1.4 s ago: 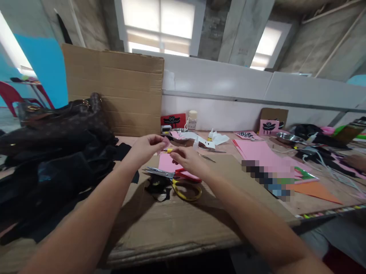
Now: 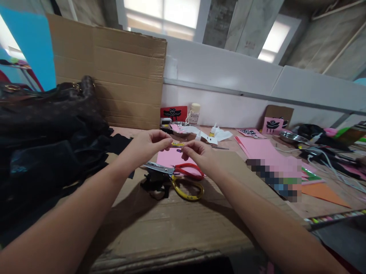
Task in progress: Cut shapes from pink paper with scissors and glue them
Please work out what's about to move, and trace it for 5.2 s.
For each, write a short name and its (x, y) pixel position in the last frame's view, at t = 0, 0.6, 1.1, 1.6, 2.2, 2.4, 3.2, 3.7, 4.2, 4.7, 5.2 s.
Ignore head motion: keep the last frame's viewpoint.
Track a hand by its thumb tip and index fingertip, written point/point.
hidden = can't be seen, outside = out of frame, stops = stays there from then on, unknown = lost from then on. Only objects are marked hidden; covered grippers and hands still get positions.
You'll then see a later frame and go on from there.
scissors with red and yellow handles: (174, 172) (174, 172) (174, 172) (174, 172) (174, 172) (174, 172) (173, 172) (190, 144) (203, 144) (197, 140) (179, 147)
small pink paper piece: (178, 142) (163, 148) (180, 153) (181, 153) (177, 147) (172, 145) (172, 140) (172, 143) (184, 160) (179, 148) (176, 138)
left hand: (174, 140)/(172, 145) (165, 152)/(165, 155) (178, 146)/(176, 156) (184, 155)/(181, 160) (176, 141)/(175, 143) (174, 137)/(172, 137) (171, 134)/(170, 134) (172, 132)/(168, 137) (186, 153)/(182, 156) (178, 140)/(177, 141) (171, 128)/(169, 133)
right hand: (182, 147)/(182, 151) (170, 182)/(170, 174) (183, 148)/(179, 151) (183, 147)/(184, 148) (178, 154)/(177, 152) (178, 185)/(171, 169) (181, 178)/(173, 160) (180, 152)/(185, 147) (184, 153)/(189, 142) (186, 147)/(188, 144) (177, 161)/(175, 156)

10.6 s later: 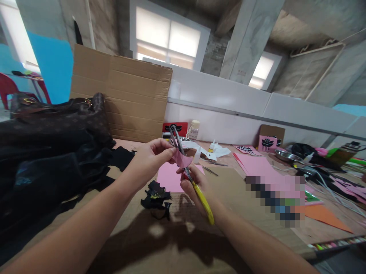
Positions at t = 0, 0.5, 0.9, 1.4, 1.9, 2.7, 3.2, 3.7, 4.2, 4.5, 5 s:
scissors with red and yellow handles: (187, 170) (191, 166) (205, 157) (213, 156) (208, 159) (187, 168) stops
small pink paper piece: (183, 159) (183, 156) (185, 163) (191, 171) (182, 164) (175, 153) (175, 154) (176, 154) (174, 152) stops
left hand: (177, 150)/(173, 154) (177, 147)/(174, 151) (184, 155)/(180, 155) (193, 176)/(193, 176) (186, 160)/(185, 164) (179, 148)/(174, 155) (181, 148)/(175, 155) (178, 148)/(174, 155) (177, 146)/(175, 151) (176, 147)/(171, 153) (175, 148)/(171, 155)
right hand: (178, 179)/(179, 174) (183, 171)/(181, 170) (189, 168)/(192, 159) (195, 165)/(199, 155) (196, 168)/(194, 160) (181, 182)/(178, 175) stops

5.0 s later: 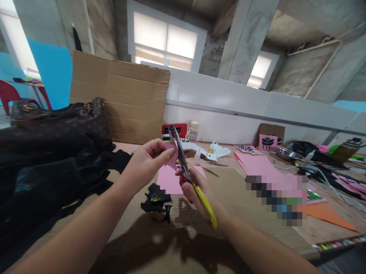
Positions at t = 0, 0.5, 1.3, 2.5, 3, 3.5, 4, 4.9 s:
small pink paper piece: (171, 155) (171, 155) (172, 147) stops
left hand: (174, 150)/(169, 157) (174, 150)/(170, 155) (173, 148)/(173, 154) (175, 151)/(171, 157) (178, 151)/(174, 153) (180, 152)/(177, 151) (175, 150)/(172, 158) (176, 148)/(174, 156)

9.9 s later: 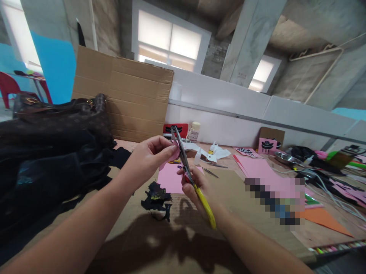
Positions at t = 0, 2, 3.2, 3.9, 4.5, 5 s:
scissors with red and yellow handles: (187, 167) (198, 161) (189, 169) stops
small pink paper piece: (176, 147) (181, 156) stops
right hand: (181, 182)/(178, 175) (193, 170)/(187, 164) (185, 181)/(179, 173) (182, 183)/(179, 175) stops

